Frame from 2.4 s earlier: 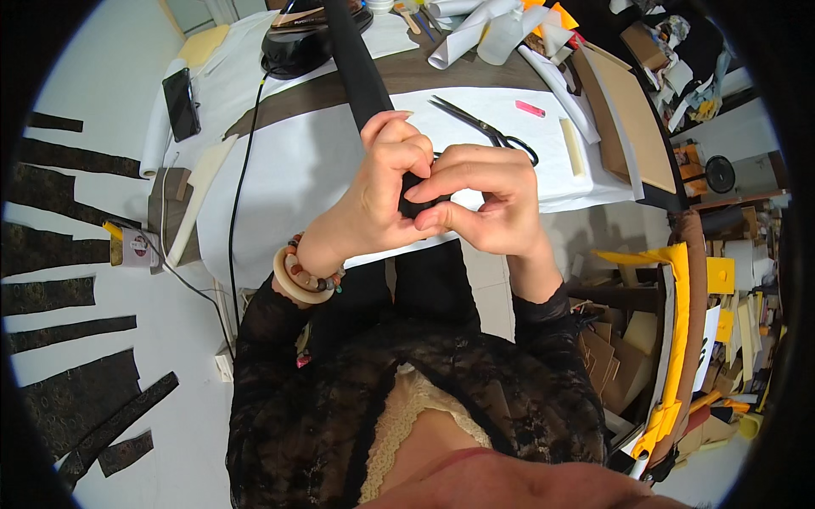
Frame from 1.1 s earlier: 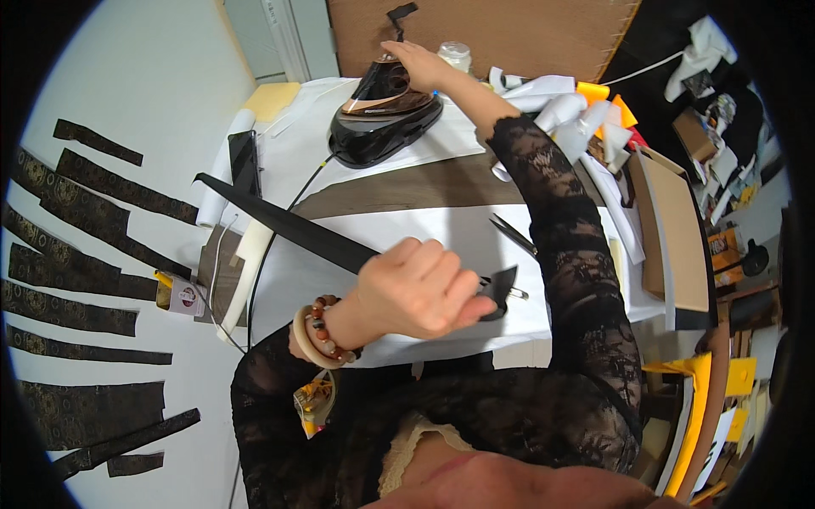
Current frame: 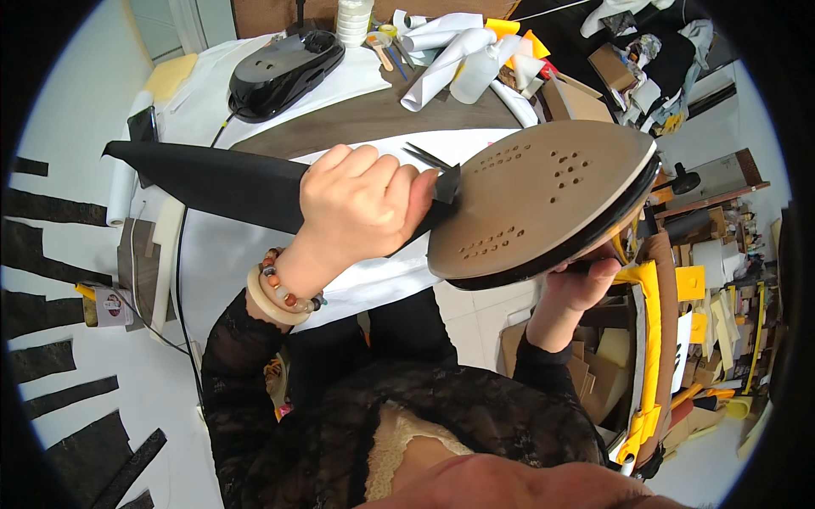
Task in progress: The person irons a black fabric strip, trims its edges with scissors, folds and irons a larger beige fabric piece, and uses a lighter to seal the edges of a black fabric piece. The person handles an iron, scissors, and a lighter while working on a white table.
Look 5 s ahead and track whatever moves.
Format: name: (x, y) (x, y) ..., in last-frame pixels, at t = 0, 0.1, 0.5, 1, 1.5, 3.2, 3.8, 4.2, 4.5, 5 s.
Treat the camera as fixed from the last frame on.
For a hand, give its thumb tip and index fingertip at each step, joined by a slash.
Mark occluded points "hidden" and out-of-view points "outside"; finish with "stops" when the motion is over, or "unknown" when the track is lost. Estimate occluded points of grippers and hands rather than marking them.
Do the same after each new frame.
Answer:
cardboard panel covered in black fabric: (261, 191) (257, 190) (259, 192) (264, 190) (271, 192) (325, 208) (341, 338) (349, 344) (333, 386) (346, 433)
black and copper cordless iron: (548, 204) (540, 202) (534, 192) (557, 205) (504, 217) (583, 266) (519, 286) (553, 258) (549, 330) (525, 336)
left hand: (411, 170)/(396, 184) (412, 171)/(401, 185) (416, 180)/(404, 187) (411, 169)/(395, 181) (402, 157)/(389, 178) (214, 10)/(245, 73) outside/(302, 129) (169, 36)/(244, 170) (168, 24)/(238, 177) (431, 114)/(316, 229)
right hand: (616, 270)/(591, 215) (620, 281)/(599, 214) (636, 273)/(606, 211) (620, 262)/(595, 214) (547, 252)/(537, 201) (613, 285)/(602, 236) (600, 357)/(662, 294) (621, 325)/(656, 263) (578, 379)/(645, 329) (551, 383)/(634, 355)

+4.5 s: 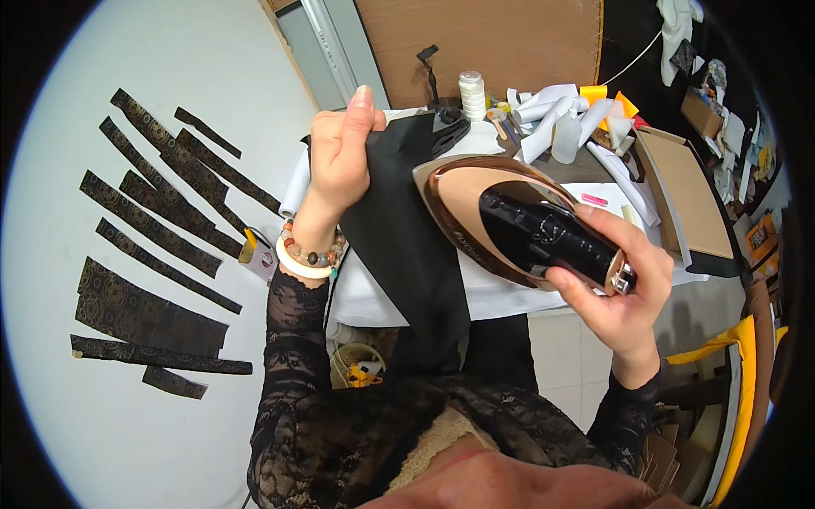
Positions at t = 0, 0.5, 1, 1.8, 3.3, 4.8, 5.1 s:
cardboard panel covered in black fabric: (392, 235) (386, 254) (384, 261) (386, 214) (408, 206) (361, 155) (361, 150)
black and copper cordless iron: (520, 227) (506, 233) (491, 233) (553, 208) (500, 230) (591, 256) (590, 261)
left hand: (362, 97)/(376, 139) (398, 109)/(394, 151) (397, 121)/(386, 167) (315, 99)/(338, 146) (369, 80)/(392, 123) (233, 95)/(257, 102) (229, 99)/(257, 96)
right hand: (552, 271)/(585, 209) (535, 280)/(569, 219) (521, 292)/(552, 233) (605, 234)/(608, 188) (541, 251)/(566, 200) (617, 282)/(638, 251) (620, 293)/(642, 256)

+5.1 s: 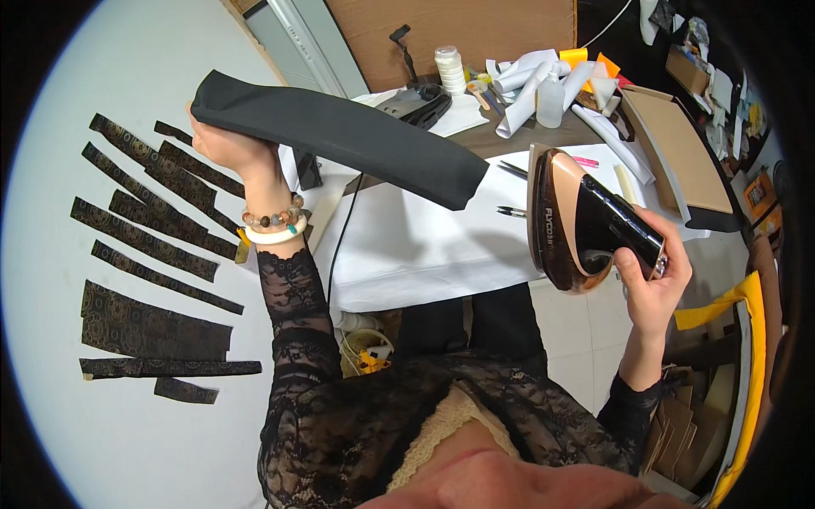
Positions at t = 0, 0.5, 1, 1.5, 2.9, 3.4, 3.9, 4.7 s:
cardboard panel covered in black fabric: (337, 134) (330, 129) (310, 217) (304, 225) (333, 220) (395, 218) (252, 215) (340, 281)
black and copper cordless iron: (583, 220) (587, 214) (391, 67) (401, 96) (405, 87) stops
large black tailor's scissors: (516, 171) (516, 171) (516, 171) (516, 171) (516, 171) (538, 180) (552, 187) (543, 227)
left hand: (201, 103)/(228, 96) (194, 113)/(217, 97) (200, 215)/(217, 218) (195, 214)/(221, 222) (283, 126)/(285, 146) (294, 174)/(272, 158) (296, 233)/(283, 223) (301, 284)/(302, 288)
right hand: (617, 251)/(637, 211) (618, 234)/(636, 202) (408, 67)/(401, 40) (402, 84)/(384, 78) (364, 156)/(356, 159) (423, 130)/(420, 143) (573, 207)/(576, 199) (545, 289)/(559, 249)

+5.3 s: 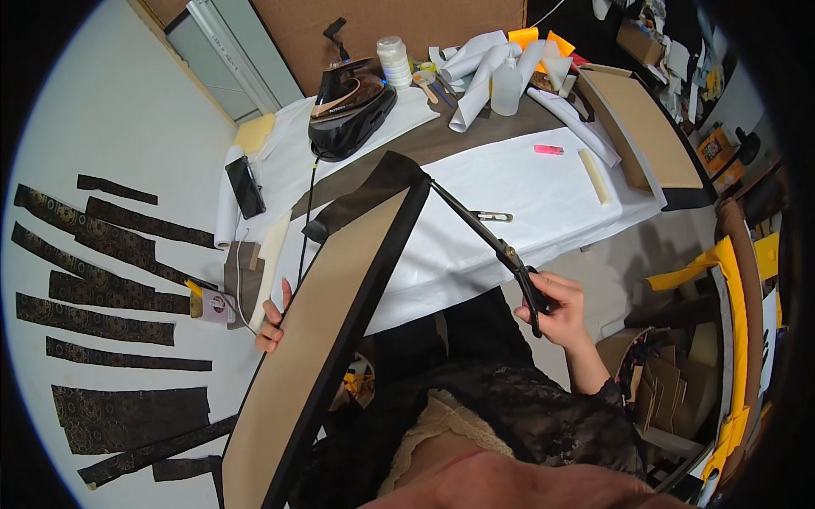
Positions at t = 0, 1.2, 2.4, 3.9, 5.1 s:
cardboard panel covered in black fabric: (318, 333) (316, 329) (312, 330) (340, 370) (342, 372)
large black tailor's scissors: (506, 255) (500, 261) (517, 255) (470, 148) (526, 250)
left hand: (274, 344)/(273, 346) (266, 340)/(278, 345) (266, 341)/(275, 344) (271, 342)/(280, 353) (264, 360)/(272, 360)
right hand: (514, 312)/(523, 274) (508, 314)/(519, 276) (527, 320)/(525, 274) (475, 222)/(482, 190) (547, 299)/(552, 261)

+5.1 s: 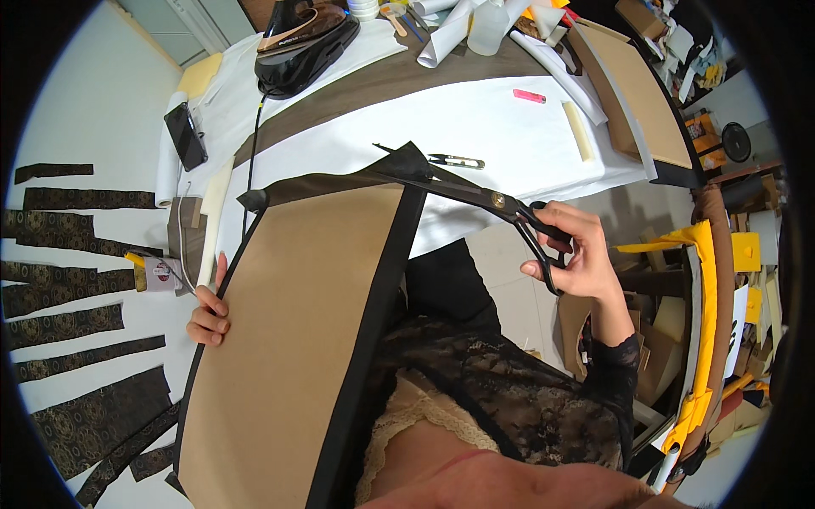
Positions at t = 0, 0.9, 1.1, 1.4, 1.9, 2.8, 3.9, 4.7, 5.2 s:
cardboard panel covered in black fabric: (293, 341) (292, 342) (291, 342) (286, 343) (285, 340) (244, 248) (336, 199) (332, 205) (332, 205)
large black tailor's scissors: (498, 204) (496, 204) (494, 202) (524, 167) (497, 160) (435, 138) (470, 202) (422, 226) (444, 207)
small black fabric scrap: hidden (402, 151) (401, 148) (475, 78) (431, 106) (456, 86) (402, 158) hidden hidden
left hand: (210, 337)/(217, 337) (203, 340)/(215, 342) (205, 341)/(214, 342) (207, 340)/(215, 333) (203, 335)/(214, 336) (289, 275)/(273, 248) (355, 252)/(373, 263) (197, 253)/(195, 252) (218, 263)/(218, 258)
right hand: (524, 267)/(532, 222) (522, 259)/(525, 223) (518, 253)/(521, 220) (526, 232)/(532, 202) (515, 213)/(528, 188) (404, 156)/(395, 162) (500, 246)/(505, 220) (468, 262)/(459, 234) (471, 249)/(475, 226)

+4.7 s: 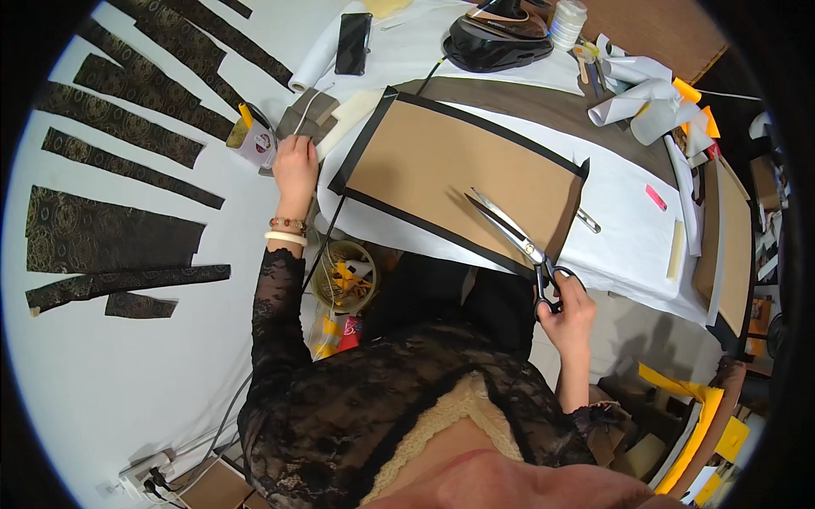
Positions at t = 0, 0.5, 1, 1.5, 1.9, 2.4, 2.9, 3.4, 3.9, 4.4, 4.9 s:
cardboard panel covered in black fabric: (458, 181) (458, 181) (458, 181) (458, 181) (458, 181) (469, 182) (417, 104) (315, 153) (340, 187) (360, 202) (311, 191)
large black tailor's scissors: (530, 249) (554, 246) (549, 242) (541, 243) (599, 239) (598, 230) (653, 248) (634, 150) (648, 160) (646, 160) (640, 196)
left hand: (313, 145)/(311, 143) (326, 166)/(329, 162) (319, 144)/(317, 143) (330, 167)/(330, 162) (322, 169)/(328, 164) (458, 219)/(470, 216) (396, 193)/(395, 158) (303, 225)/(310, 194) (271, 254)/(274, 209) (255, 271)/(255, 230) (224, 272)/(214, 229)
right hand: (546, 302)/(556, 275) (555, 294)/(569, 277) (548, 286)/(564, 271) (542, 285)/(558, 271) (571, 274)/(583, 269) (577, 243)/(579, 248) (617, 255)/(616, 261) (599, 202)/(624, 198) (608, 190)/(623, 188) (599, 191)/(614, 188) (604, 250)/(614, 231)

